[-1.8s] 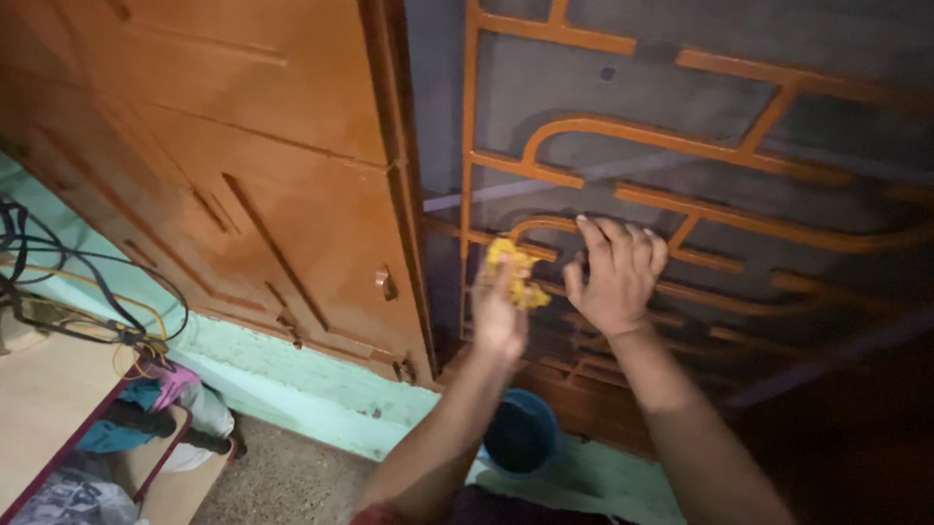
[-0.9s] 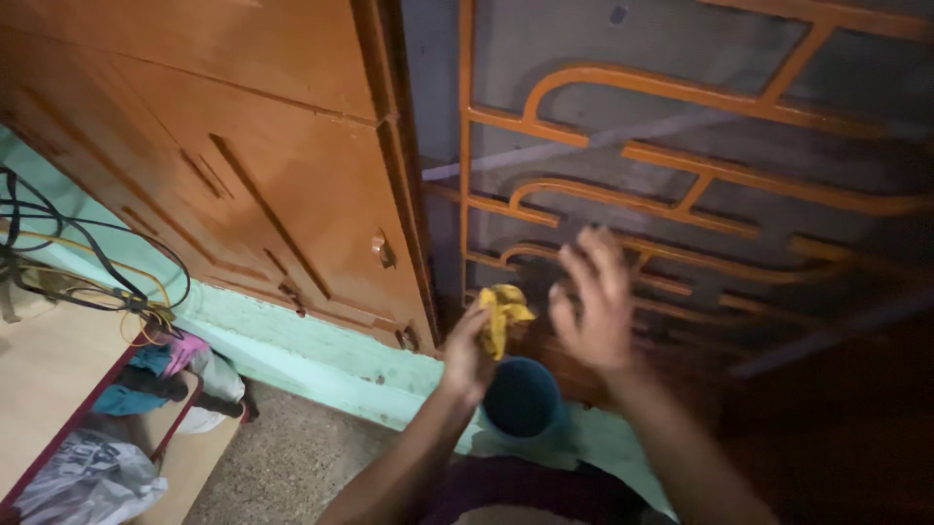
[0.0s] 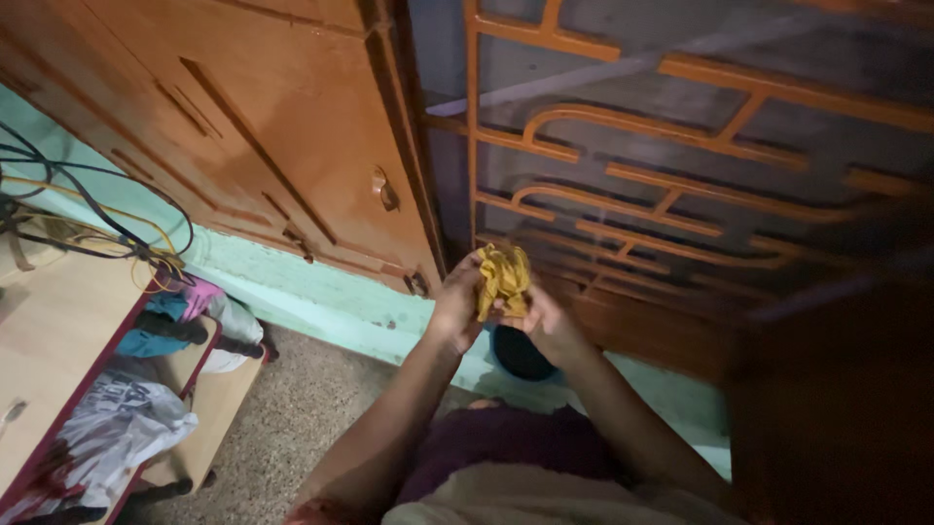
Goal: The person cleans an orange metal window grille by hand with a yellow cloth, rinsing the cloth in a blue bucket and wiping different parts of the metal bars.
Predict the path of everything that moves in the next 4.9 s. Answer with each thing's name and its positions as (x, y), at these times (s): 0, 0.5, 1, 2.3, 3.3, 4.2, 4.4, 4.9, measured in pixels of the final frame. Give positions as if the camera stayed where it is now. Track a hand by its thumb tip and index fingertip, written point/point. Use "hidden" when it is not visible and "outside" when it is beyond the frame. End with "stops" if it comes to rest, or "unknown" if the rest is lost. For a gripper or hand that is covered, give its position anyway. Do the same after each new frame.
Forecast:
yellow cloth: (504, 279) (504, 257) (507, 209) (516, 247) (504, 194) (498, 200) stops
left hand: (482, 265)/(496, 247) (496, 273)/(489, 244) (491, 228)/(491, 206) (506, 249)/(505, 220) (491, 216)/(503, 187) (484, 221)/(489, 206) (484, 219)/(497, 198) (495, 211)/(507, 192)
right hand: (529, 278)/(498, 272) (517, 273)/(510, 269) (553, 251)/(553, 223) (519, 248)/(524, 244) (547, 246)/(549, 203) (549, 251)/(550, 202) (544, 244)/(551, 202) (546, 232)/(545, 212)

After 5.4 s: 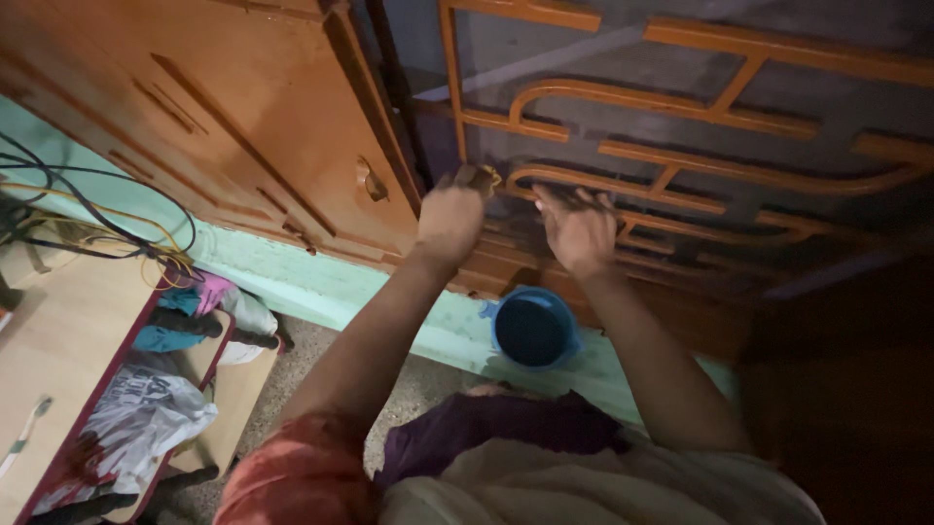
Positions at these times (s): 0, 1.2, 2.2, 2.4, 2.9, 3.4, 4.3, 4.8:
yellow cloth: (486, 178) (487, 177) (502, 193) (484, 223) (534, 221) (529, 210) (468, 197) (511, 174)
left hand: (478, 199)/(484, 181) (489, 205)/(491, 173) (491, 234)/(497, 189) (488, 235)/(479, 208) (527, 224)/(521, 208) (520, 212)/(516, 198) (470, 194)/(464, 188) (511, 192)/(506, 173)
right hand: (541, 208)/(537, 186) (545, 210)/(534, 177) (549, 207)/(537, 178) (548, 214)/(540, 183) (596, 213)/(602, 196) stops

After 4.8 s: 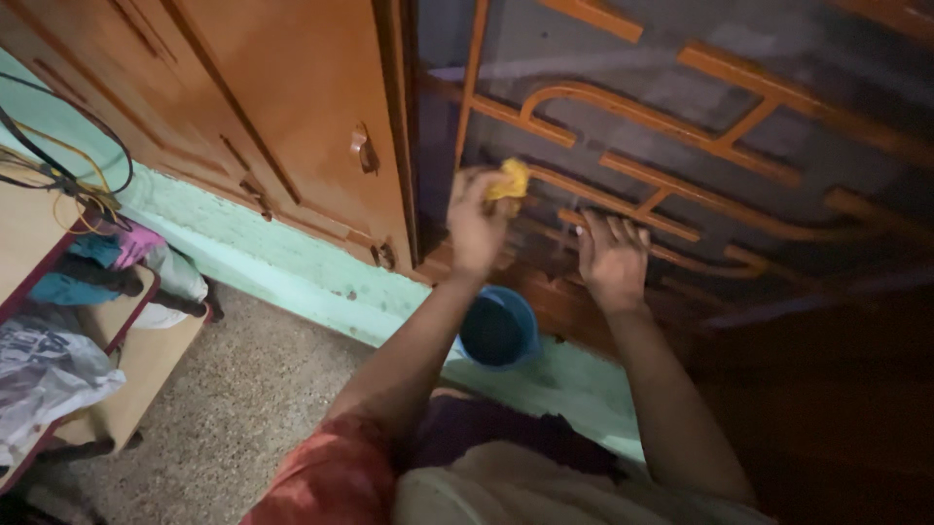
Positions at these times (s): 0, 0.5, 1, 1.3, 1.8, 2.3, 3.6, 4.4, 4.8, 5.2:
yellow cloth: (508, 182) (522, 179) (620, 216) (513, 179) (551, 186) (588, 240) (681, 231) (667, 237) (665, 234) (640, 242)
left hand: (505, 200)/(504, 180) (515, 194)/(533, 158) (609, 229)/(630, 204) (502, 188)/(520, 160) (540, 201)/(551, 175) (601, 257)/(593, 214) (611, 211)/(610, 195) (620, 209)/(617, 193) (618, 206)/(617, 191) (612, 204)/(616, 190)
right hand: (584, 229)/(592, 211) (583, 231)/(589, 214) (581, 241)/(590, 224) (582, 233)/(587, 214) (584, 234)/(588, 213) (592, 270)/(627, 233) (664, 242)/(675, 227) (657, 232)/(672, 216) (655, 231)/(673, 215) (633, 246)/(647, 236)

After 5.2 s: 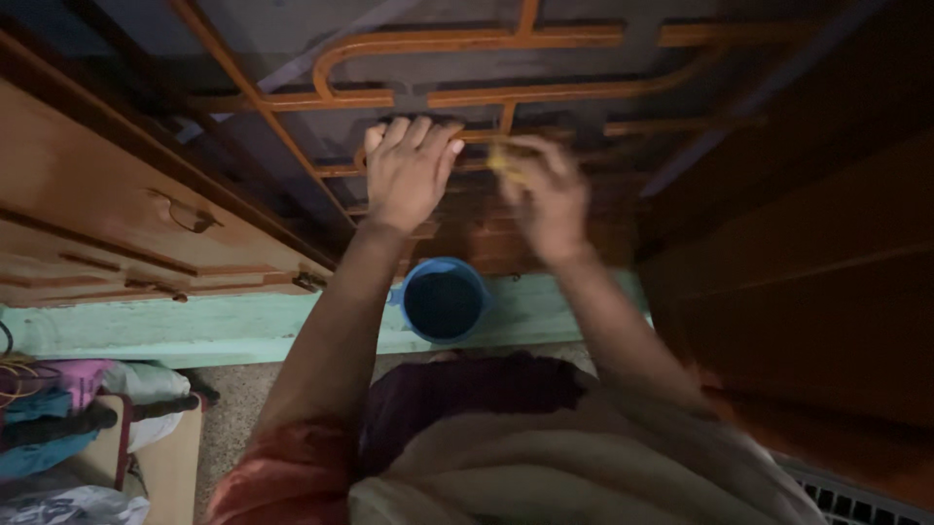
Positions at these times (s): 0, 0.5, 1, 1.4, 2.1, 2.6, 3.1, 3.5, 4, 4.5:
yellow cloth: (506, 165) (521, 158) (572, 155) (597, 156) (599, 141) (736, 146) (647, 200) (544, 241) (448, 160) (440, 158)
left hand: (457, 142)/(456, 125) (456, 140)/(456, 126) (455, 144)/(455, 130) (454, 143)/(452, 129) (444, 138)/(443, 126) (444, 140)/(443, 126) (440, 139)/(441, 119) (424, 142)/(432, 125) (416, 151)/(423, 128) (413, 143)/(418, 123)
right hand: (504, 172)/(507, 156) (518, 162)/(518, 143) (558, 157)/(563, 136) (590, 154)/(595, 137) (595, 150)/(603, 127) (733, 147)/(751, 125) (649, 197)/(652, 189) (578, 240)/(567, 217) (441, 187)/(449, 162) (441, 186)/(440, 158)

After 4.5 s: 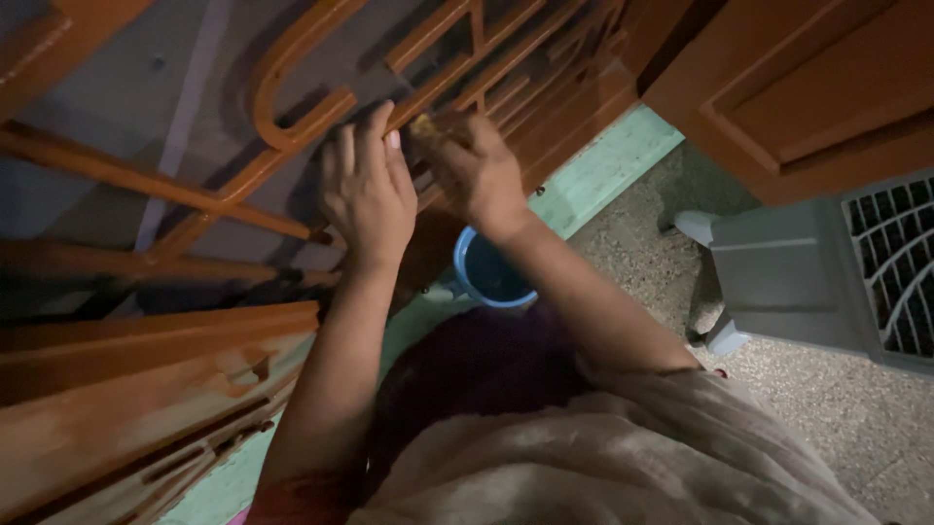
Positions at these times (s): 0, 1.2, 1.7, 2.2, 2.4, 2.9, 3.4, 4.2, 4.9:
yellow cloth: (425, 130) (497, 84) (494, 83) (523, 68) (488, 103) (525, 75) (550, 59) (503, 104) (541, 81)
left hand: (392, 131)/(383, 104) (392, 142)/(383, 115) (390, 145)/(383, 119) (386, 146)/(380, 123) (393, 145)/(381, 122) (403, 146)/(391, 124) (404, 144)/(392, 124) (405, 145)/(392, 127) (411, 137)/(398, 119)
right hand: (443, 159)/(425, 129) (502, 120)/(504, 98) (488, 111)/(484, 87) (531, 99)/(513, 62) (508, 125)/(500, 105) (543, 114)/(525, 79) (572, 83)/(565, 57) (522, 134)/(512, 109) (572, 95)/(561, 65)

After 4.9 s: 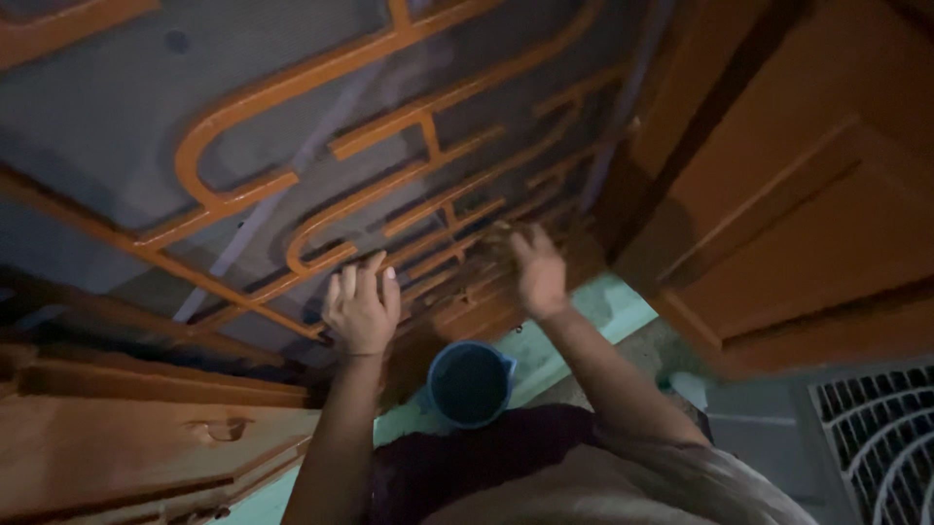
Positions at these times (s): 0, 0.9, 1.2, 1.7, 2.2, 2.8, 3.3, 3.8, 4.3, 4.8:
yellow cloth: (499, 235) (579, 240) (552, 248) (555, 241) (551, 236) (566, 227) (502, 265) (501, 265) (473, 281) (409, 317)
left hand: (386, 266)/(379, 252) (501, 275)/(504, 266) (500, 269)/(513, 250) (515, 278)/(508, 266) (512, 275)/(504, 263) (507, 273)/(507, 263) (444, 312)/(454, 294) (426, 330)/(421, 298) (423, 342)/(419, 304) (402, 381)/(372, 342)
right hand: (523, 247)/(514, 225) (589, 251)/(588, 234) (554, 255)/(557, 239) (562, 251)/(560, 243) (566, 251)/(552, 232) (581, 246)/(569, 229) (511, 279)/(501, 264) (503, 277)/(498, 265) (482, 294)/(478, 281) (416, 325)/(402, 308)

